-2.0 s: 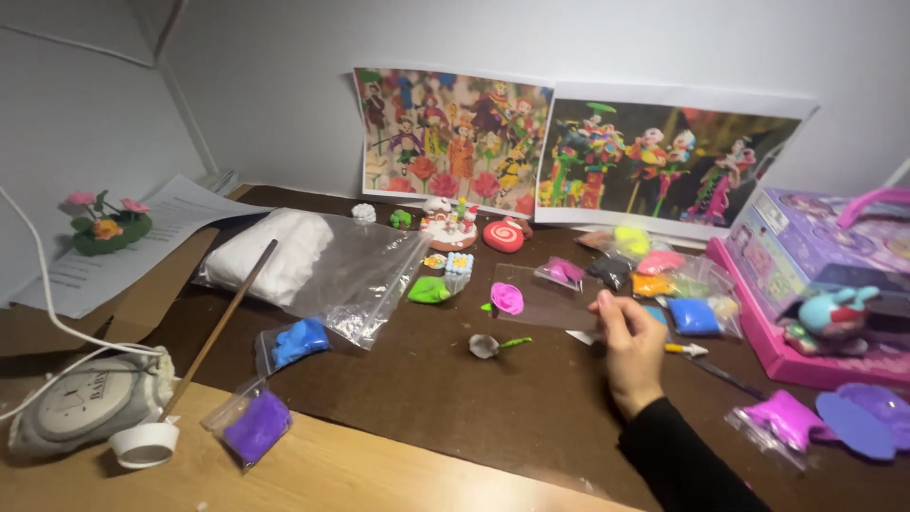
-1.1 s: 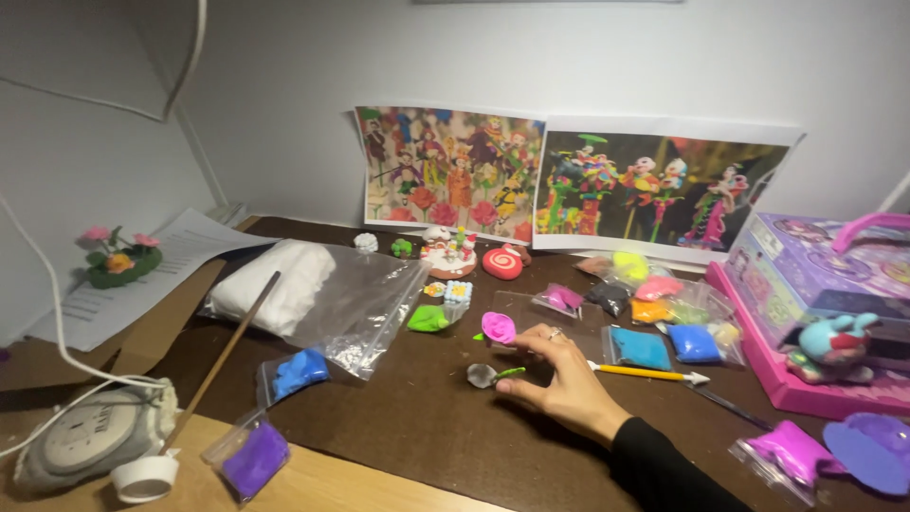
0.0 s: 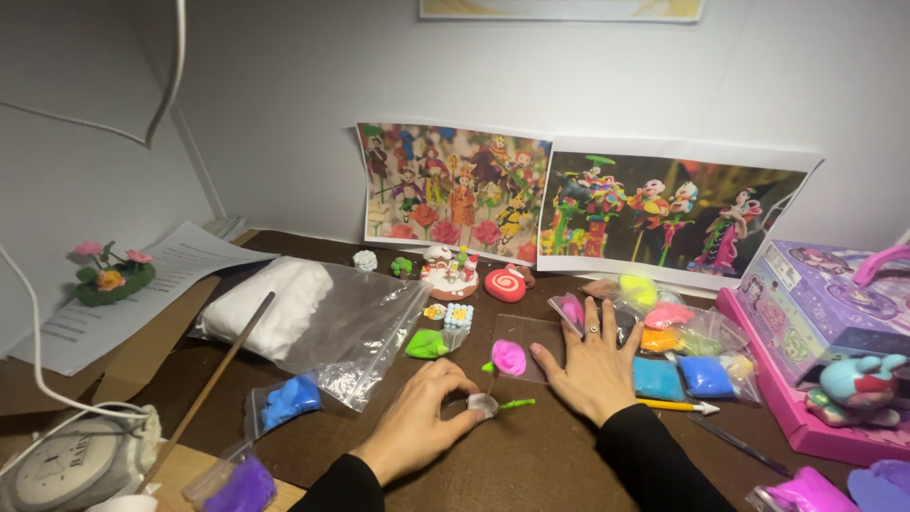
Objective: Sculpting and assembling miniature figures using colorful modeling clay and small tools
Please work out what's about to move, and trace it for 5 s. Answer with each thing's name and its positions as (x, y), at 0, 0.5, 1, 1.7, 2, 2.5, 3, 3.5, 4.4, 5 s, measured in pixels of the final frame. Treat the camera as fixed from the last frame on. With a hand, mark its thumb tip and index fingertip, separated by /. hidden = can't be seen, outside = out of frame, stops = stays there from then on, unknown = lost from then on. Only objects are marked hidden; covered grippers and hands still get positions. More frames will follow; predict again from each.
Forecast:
pink clay rose on a white stick: (508, 358) (507, 277) (531, 303) (539, 305) (535, 308) (532, 315) (505, 411) (535, 390) (554, 306) (561, 313)
small white clay base: (482, 405) (506, 340) (516, 347) (520, 350) (517, 350) (519, 353) (517, 352) (516, 348) stops
green clay stem: (518, 404) (531, 321) (539, 346) (543, 347) (539, 350) (540, 355) (530, 396) (546, 374) (567, 321) (580, 320)
small bag of green clay: (429, 343) (444, 324) (458, 306) (468, 309) stops
left hand: (485, 411)/(477, 400) (506, 348)/(501, 334) (514, 354)/(509, 340) (514, 351)/(513, 350) (509, 350)/(512, 334) (511, 351)/(507, 360) (497, 349)/(512, 332) (512, 355)/(521, 332) (535, 345)/(535, 327) (534, 342)/(539, 332)
right hand: (535, 345)/(565, 318) (548, 349)/(565, 327) (566, 371)/(538, 331) (562, 370)/(532, 361) (564, 368)/(527, 350) (565, 369)/(523, 354) (596, 355)/(559, 323) (557, 362)/(530, 341) (542, 338)/(544, 347) (543, 339)/(546, 343)

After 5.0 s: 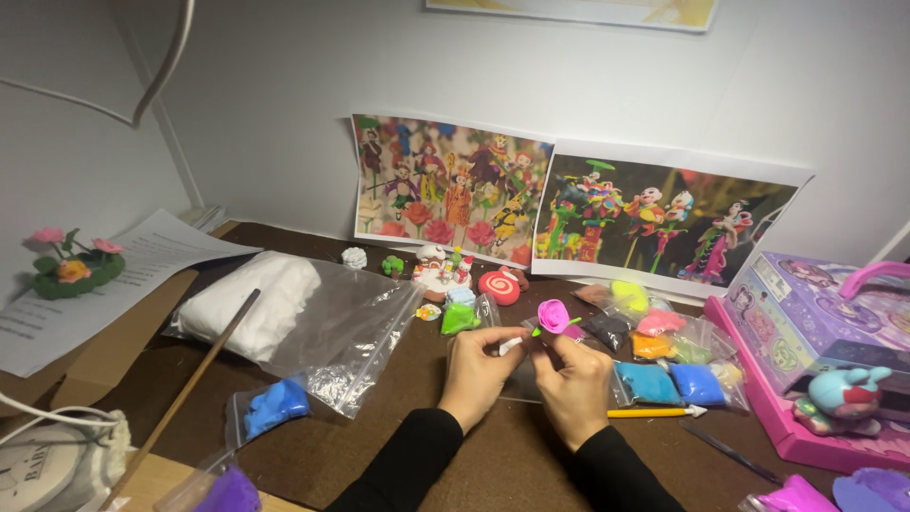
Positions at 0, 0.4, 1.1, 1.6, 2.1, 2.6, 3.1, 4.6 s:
pink clay rose on a white stick: (553, 316) (560, 316) (545, 298) (551, 295) (584, 263) (572, 270) (548, 300) (500, 362)
small white clay base: (510, 346) (511, 346) (507, 352) (506, 352) (511, 339) (503, 347) (459, 305) (451, 311)
green clay stem: (572, 323) (568, 322) (562, 321) hidden hidden hidden (474, 321) hidden
small bag of magenta clay: (572, 333) (572, 333) (572, 333) (572, 333) (572, 333) (572, 333) (572, 333) (569, 303)
left hand: (526, 344)/(531, 334) (529, 344)/(531, 333) (528, 343)/(531, 352) (530, 342)/(533, 339) (519, 332)/(524, 325) (527, 340)/(526, 327) (463, 313)/(459, 295) (452, 308)/(454, 296)
right hand: (534, 342)/(537, 345) (541, 342)/(538, 333) (539, 332)/(536, 324) (546, 331)/(535, 332) (551, 303)/(552, 305) (543, 305)/(542, 306) (529, 343)/(531, 347) (519, 331)/(517, 338)

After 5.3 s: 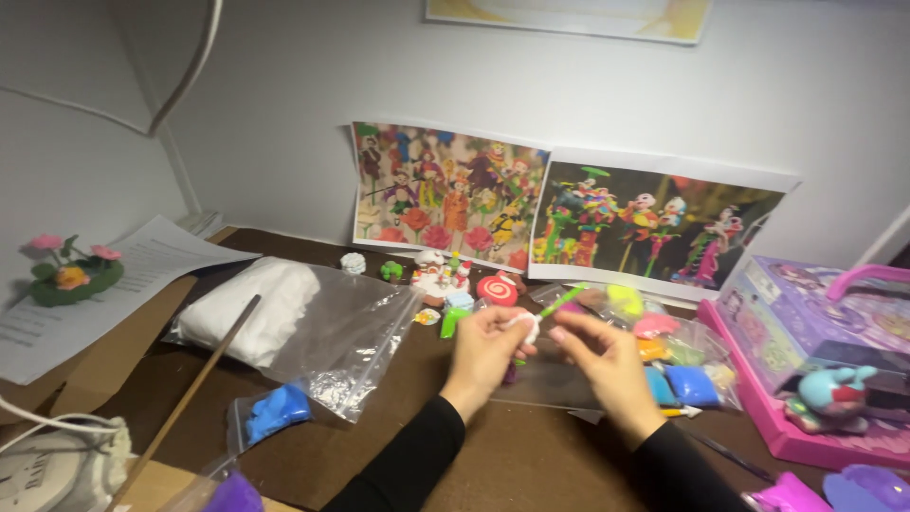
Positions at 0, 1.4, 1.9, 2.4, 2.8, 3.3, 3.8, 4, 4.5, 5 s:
small white clay base: (525, 327) (560, 363) (567, 367) (570, 368) (570, 364) (568, 368) (560, 372) (563, 375) stops
green clay stem: (562, 302) (642, 309) (625, 319) (608, 318) (599, 323) (584, 334) (579, 341) (574, 344) stops
left hand: (534, 323)/(532, 316) (598, 369)/(574, 360) (582, 353)/(578, 395) (583, 388)/(584, 350) (587, 379)/(584, 358) (580, 386)/(578, 335) (545, 365)/(548, 349) (554, 385)/(549, 375) (555, 383)/(552, 375) (568, 380)/(560, 371)
right hand: (555, 334)/(551, 315) (620, 332)/(617, 344) (609, 337)/(605, 340) (591, 337)/(591, 344) (585, 346)/(588, 353) (577, 356)/(576, 357) (569, 362)/(573, 363) (570, 369)/(571, 366) (569, 368)/(561, 360) (580, 383)/(572, 371)

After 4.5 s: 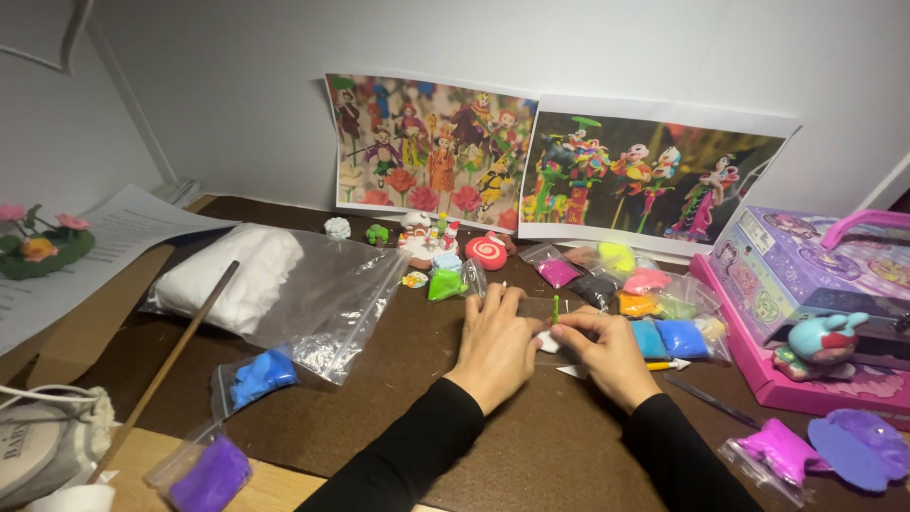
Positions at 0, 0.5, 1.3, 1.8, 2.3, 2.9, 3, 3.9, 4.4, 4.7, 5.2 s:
green clay stem: (555, 310) (560, 313) (562, 314) (568, 319) stops
left hand: (540, 345)/(537, 337) (554, 342)/(545, 333) (540, 348)/(545, 335) (539, 346)/(541, 330) (546, 348)/(542, 341) (550, 349)/(547, 335) (550, 350)/(547, 335) (540, 297)/(535, 273) (473, 285)/(468, 270) (456, 279)/(450, 262) (463, 285)/(456, 274)
right hand: (556, 330)/(547, 322) (566, 344)/(559, 333) (552, 337)/(547, 329) (557, 347)/(557, 326) (564, 350)/(559, 340) (561, 348)/(554, 336) (561, 351)/(557, 337) (598, 329)/(595, 314) (617, 314)/(617, 303) (658, 303)/(654, 292) (779, 271)/(769, 257)

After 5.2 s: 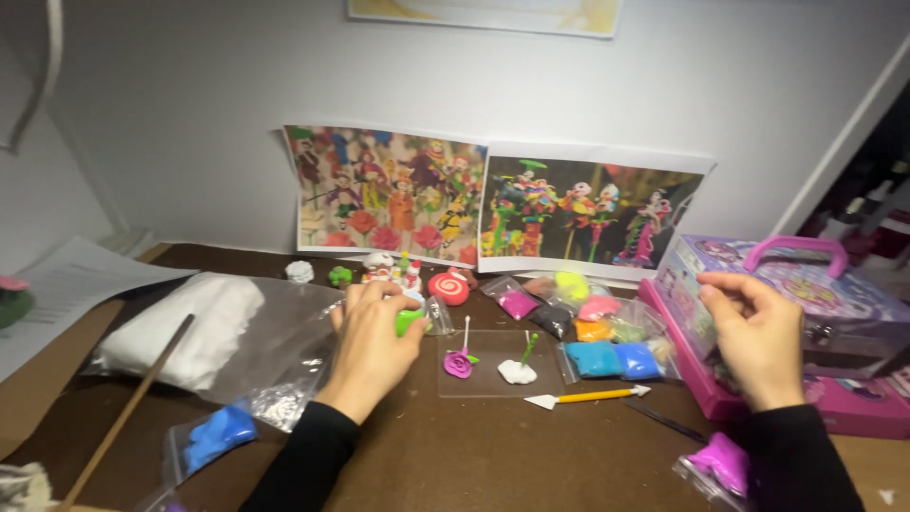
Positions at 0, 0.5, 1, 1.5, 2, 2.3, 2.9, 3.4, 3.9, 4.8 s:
small bag of magenta clay: (513, 300) (513, 300) (513, 300) (508, 294) (518, 277) (460, 293) (444, 309) (447, 302) (449, 304) (447, 311)
left hand: (425, 322)/(419, 311) (417, 317)/(411, 308) (413, 306)/(409, 302) (396, 306)/(391, 304) (428, 305)/(428, 309) (423, 287)/(440, 300) (421, 277)/(427, 312) (417, 277)/(433, 304) (418, 290)/(430, 307) (415, 289)/(424, 312)
right hand: (708, 293)/(699, 281) (718, 424)/(710, 440) (777, 487)/(697, 412) (499, 310)/(516, 283) (514, 296)/(511, 255) (465, 319)/(450, 271) (447, 324)/(425, 298) (457, 319)/(427, 287) (456, 320)/(429, 288) (455, 326)/(427, 294)

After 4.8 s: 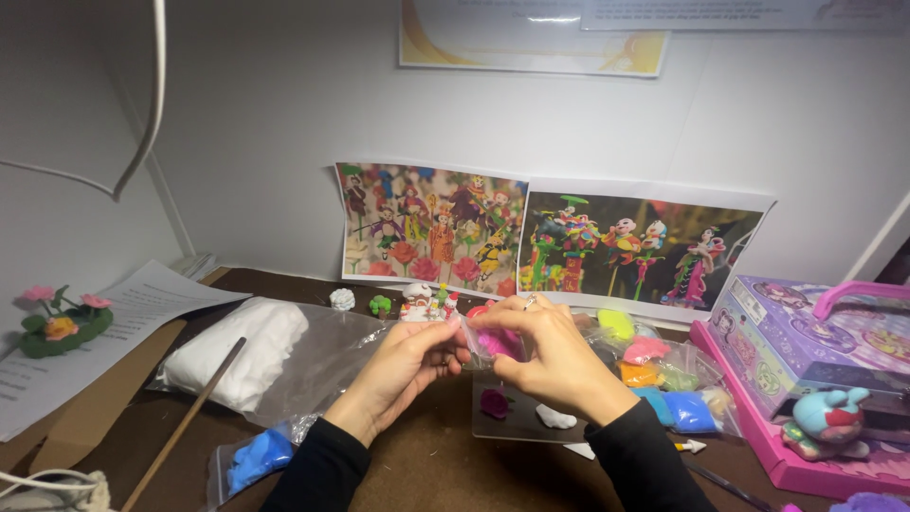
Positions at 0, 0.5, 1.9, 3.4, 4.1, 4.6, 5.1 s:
small bag of magenta clay: (491, 344) (493, 344) (500, 359) (500, 360) (488, 365) (473, 334) (477, 338)
left hand: (459, 321)/(467, 344) (462, 337)/(468, 348) (510, 339)/(517, 353) (494, 328)/(477, 352) (476, 351)/(465, 374) (469, 312)/(486, 325) (476, 316)/(483, 333)
right hand: (497, 361)/(470, 326) (499, 360)/(470, 331) (488, 371)/(513, 367) (495, 343)/(495, 364) (500, 356)/(502, 348) (524, 334)/(498, 336) (507, 339)/(494, 325)

